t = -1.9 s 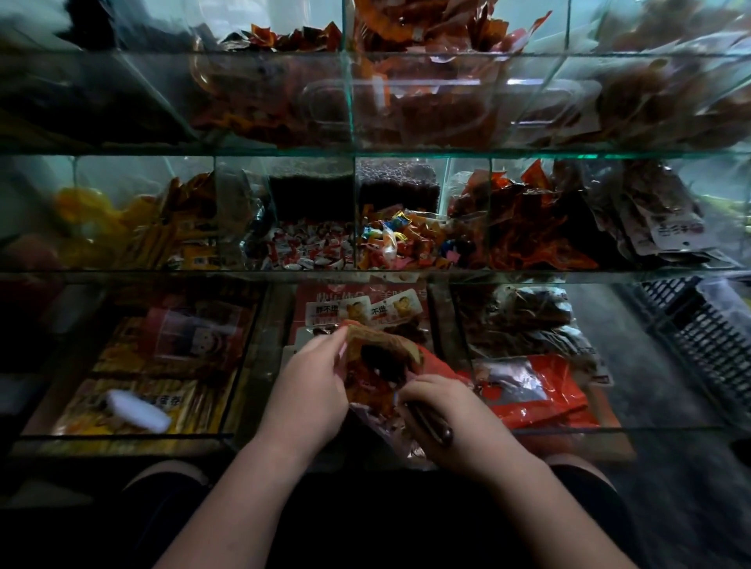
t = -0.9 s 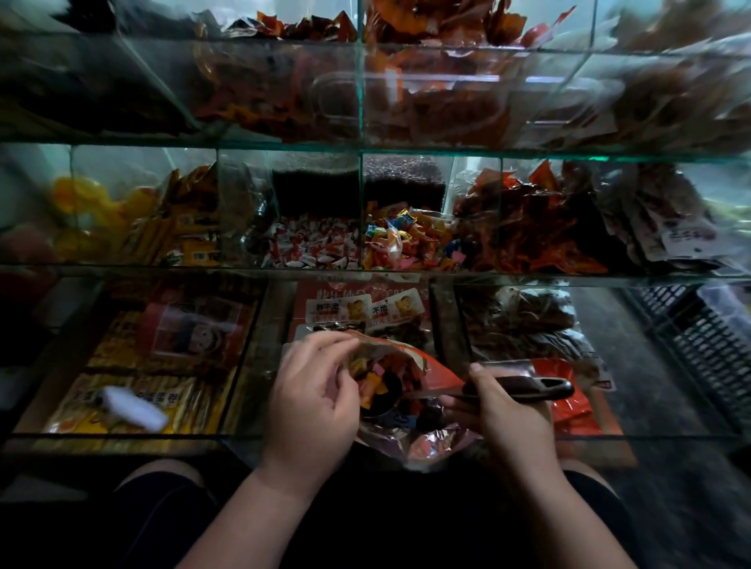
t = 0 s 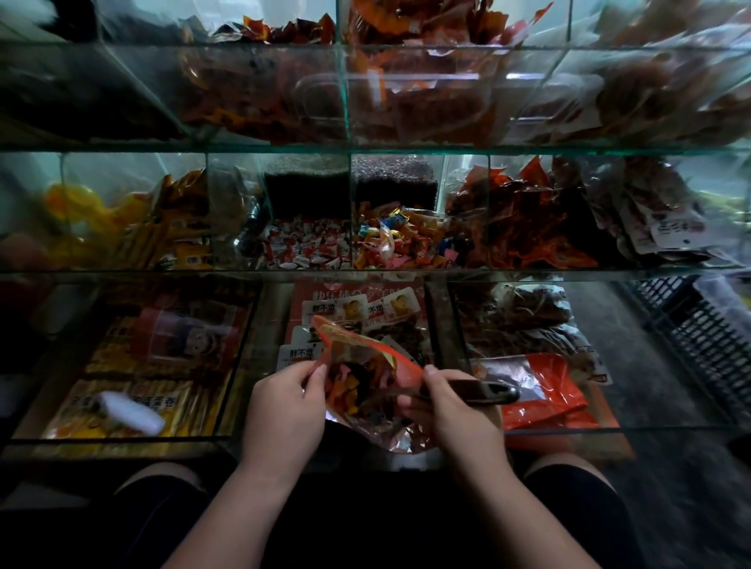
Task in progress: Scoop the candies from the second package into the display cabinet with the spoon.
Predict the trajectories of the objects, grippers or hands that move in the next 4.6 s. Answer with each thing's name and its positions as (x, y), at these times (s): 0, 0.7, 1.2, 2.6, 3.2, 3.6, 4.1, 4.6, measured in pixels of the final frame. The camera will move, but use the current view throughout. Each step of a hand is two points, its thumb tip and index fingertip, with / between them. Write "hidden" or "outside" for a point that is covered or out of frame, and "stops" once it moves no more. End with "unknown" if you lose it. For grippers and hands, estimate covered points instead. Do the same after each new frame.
metal spoon with dark handle: (440, 393) (495, 401) (540, 365) (482, 394) (397, 399) (423, 389) (441, 386) (480, 392)
red and pink foil candy bag: (378, 385) (378, 386) (384, 413) (384, 413) (355, 393) (356, 388) (360, 382) (375, 392)
spoonful of wrapped candies: (344, 385) (367, 370) (398, 319) hidden hidden hidden hidden hidden
spoonful of wrapped candies: hidden hidden hidden hidden hidden (339, 398) (343, 383) (366, 369)
left hand: (320, 361)/(334, 376) (380, 379)/(363, 360) (390, 309)/(390, 304) (325, 354)/(314, 320) (316, 380)/(302, 402) (305, 376)/(293, 403) (317, 359)/(315, 369) (371, 372)/(361, 375)
right hand: (423, 367)/(410, 378) (462, 402)/(467, 397) (525, 354)/(522, 350) (434, 388)/(423, 373) (391, 406)/(382, 409) (407, 391)/(403, 385) (443, 380)/(436, 379) (467, 389)/(473, 378)

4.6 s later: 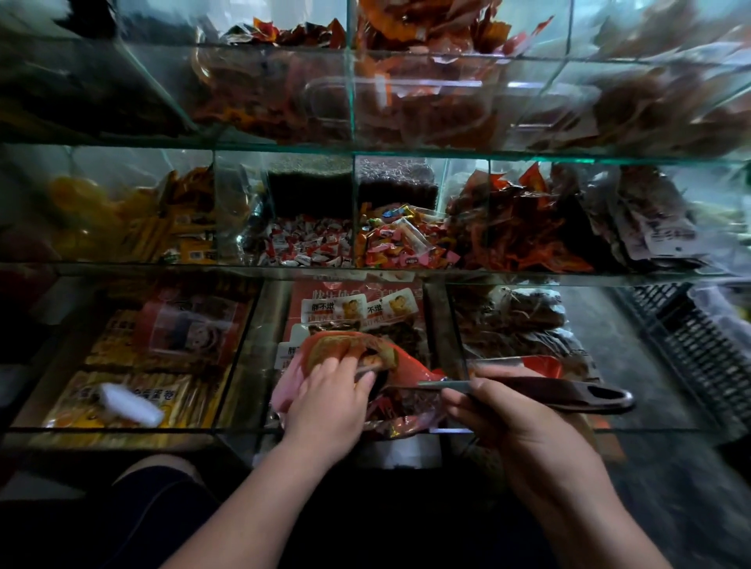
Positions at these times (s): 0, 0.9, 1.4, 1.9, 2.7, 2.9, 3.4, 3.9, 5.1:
metal spoon with dark handle: (475, 388) (468, 244) (451, 271) (454, 393) (386, 389) (408, 385) (454, 354) (444, 362) (476, 240)
red and pink foil candy bag: (373, 387) (375, 391) (375, 391) (375, 391) (338, 384) (344, 384) (363, 354) (371, 394) (376, 397)
spoonful of wrapped candies: (365, 365) (406, 223) hidden hidden hidden hidden hidden hidden hidden
spoonful of wrapped candies: hidden hidden hidden hidden hidden (321, 386) (354, 343) (347, 357) (400, 221)
left hand: (369, 368)/(359, 372) (381, 235)/(375, 214) (388, 273)/(372, 226) (302, 357)/(284, 329) (305, 369)/(313, 386) (294, 368)/(302, 390) (306, 343)/(320, 345) (367, 369)/(358, 348) (358, 205)/(361, 194)
right hand: (463, 385)/(469, 375) (477, 237)/(473, 233) (451, 277)/(449, 266) (413, 440)/(428, 420) (358, 383)/(354, 391) (387, 372)/(386, 378) (462, 329)/(460, 339) (427, 360)/(435, 353) (480, 232)/(479, 231)

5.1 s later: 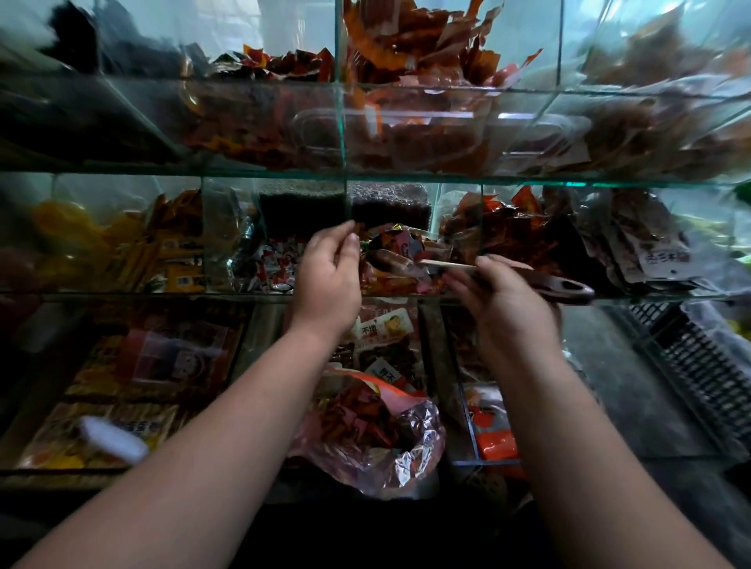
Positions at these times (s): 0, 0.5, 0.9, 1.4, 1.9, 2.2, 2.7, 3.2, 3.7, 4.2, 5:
metal spoon with dark handle: (472, 269) (435, 291) (406, 358) (377, 421) (408, 409) (416, 409) (460, 413) (495, 404) (452, 268) (447, 314) (365, 432)
red and pink foil candy bag: (370, 429) (370, 429) (370, 429) (342, 402) (339, 412) (339, 422) (354, 432) (354, 432) (354, 432) (354, 432) (333, 419)
spoonful of wrapped candies: hidden hidden hidden hidden (318, 417) (319, 424) (337, 408) (346, 363) (386, 250) hidden hidden
left hand: (351, 234)/(354, 221) (368, 278)/(353, 243) (310, 376)/(292, 350) (295, 433)/(304, 416) (289, 418)/(294, 417) (278, 403)/(266, 375) (352, 412)/(327, 383) (359, 368)/(343, 331) (361, 308)/(340, 266) (376, 303)/(345, 251) (286, 415)/(298, 401)
right hand: (475, 261)/(474, 259) (426, 299)/(421, 292) unknown

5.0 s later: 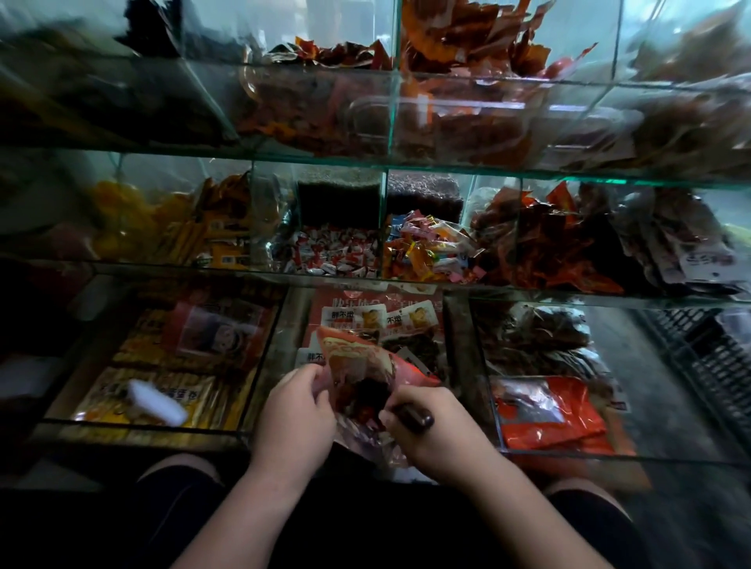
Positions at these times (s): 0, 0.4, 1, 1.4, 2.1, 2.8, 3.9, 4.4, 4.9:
metal spoon with dark handle: (399, 408) (405, 395) (429, 386) (469, 389) (552, 325) (493, 290) (384, 396) (433, 398) (482, 398)
red and pink foil candy bag: (370, 393) (360, 391) (362, 391) (376, 401) (376, 401) (376, 401) (337, 398) (348, 394) (368, 397)
spoonful of wrapped candies: hidden hidden (338, 389) (353, 379) (419, 276) hidden hidden hidden hidden
spoonful of wrapped candies: hidden hidden hidden hidden hidden hidden hidden (335, 398) (358, 376)
left hand: (324, 387)/(335, 375) (321, 388)/(326, 401) (296, 376)/(297, 376) (371, 378)/(349, 344) (434, 274)/(423, 245) (403, 283)/(384, 246) (300, 390)/(301, 362) (296, 384)/(294, 355) (372, 372)/(352, 351)
right hand: (383, 408)/(384, 413) (385, 389)/(385, 400) (422, 361)/(412, 376) (453, 388)/(464, 382) (560, 307)/(560, 312) (482, 289)/(479, 283) (361, 389)/(362, 398) (436, 371)/(429, 384) (459, 397)/(466, 388)

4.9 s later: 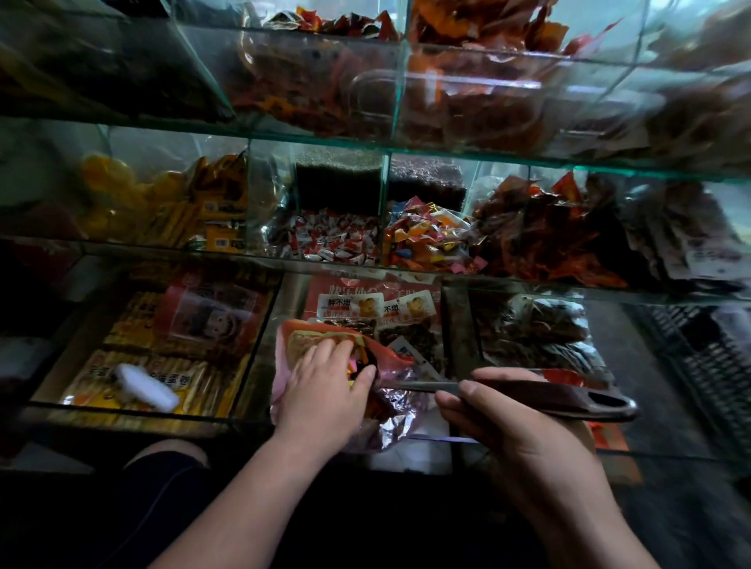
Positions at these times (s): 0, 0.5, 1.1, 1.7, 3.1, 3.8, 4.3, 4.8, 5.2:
metal spoon with dark handle: (481, 392) (535, 319) (474, 252) (466, 403) (434, 349) (531, 264) (476, 273) (429, 387) (359, 390)
red and pink foil candy bag: (361, 389) (361, 389) (361, 389) (361, 389) (361, 389) (361, 389) (361, 389) (352, 393) (333, 376)
spoonful of wrapped candies: (353, 366) (387, 265) hidden hidden hidden hidden hidden hidden hidden
spoonful of wrapped candies: hidden hidden hidden hidden (316, 338) (421, 215) hidden hidden hidden
left hand: (367, 362)/(347, 340) (392, 260)/(376, 229) (383, 278)/(362, 238) (298, 346)/(263, 311) (296, 341)/(285, 310) (404, 234)/(378, 193) (417, 263)/(387, 213) (298, 366)/(268, 322) (283, 398)/(275, 340)
right hand: (457, 391)/(465, 381) (530, 301)/(532, 304) (470, 258)/(464, 248) (435, 402)/(437, 405) (431, 339)/(433, 340) (548, 255)/(553, 253) (464, 277)/(461, 269) (401, 396)/(395, 414) (353, 403)/(343, 401)

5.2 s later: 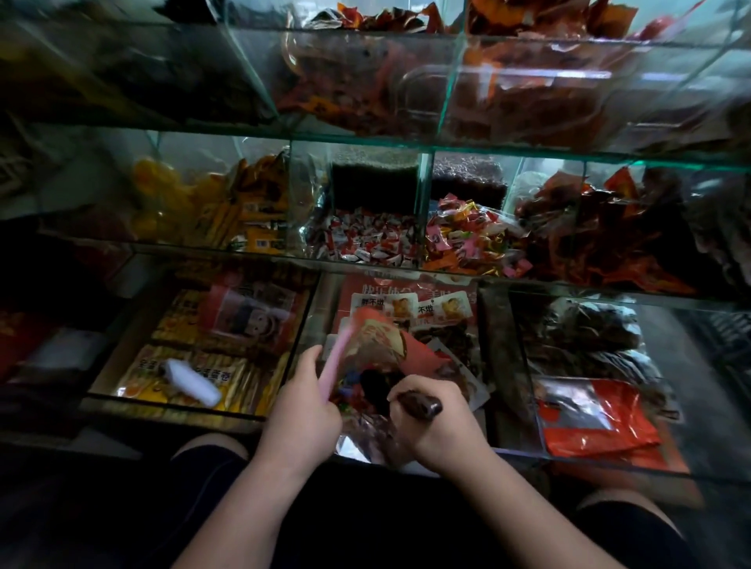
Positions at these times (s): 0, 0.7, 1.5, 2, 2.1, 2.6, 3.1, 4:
metal spoon with dark handle: (402, 397) (440, 388) (561, 397) (646, 277) (598, 261) (574, 290) (427, 401) (450, 392)
red and pink foil candy bag: (375, 381) (381, 391) (426, 401) (426, 401) (426, 401) (426, 401) (378, 390) (379, 385)
spoonful of wrapped candies: hidden (349, 386) (407, 352) (494, 218) (501, 226) hidden hidden hidden
left hand: (324, 401)/(316, 342) (328, 386)/(320, 340) (403, 350)/(389, 326) (485, 224)/(460, 187) (481, 244)/(454, 204) (478, 271)/(448, 215) (333, 383)/(295, 323) (319, 396)/(300, 334)
right hand: (397, 409)/(386, 407) (433, 384)/(430, 379) (538, 409)/(538, 384) (651, 258)/(655, 257) (596, 253)/(601, 248) (547, 291)/(540, 282) (423, 411)/(411, 410) (458, 379)/(456, 386)

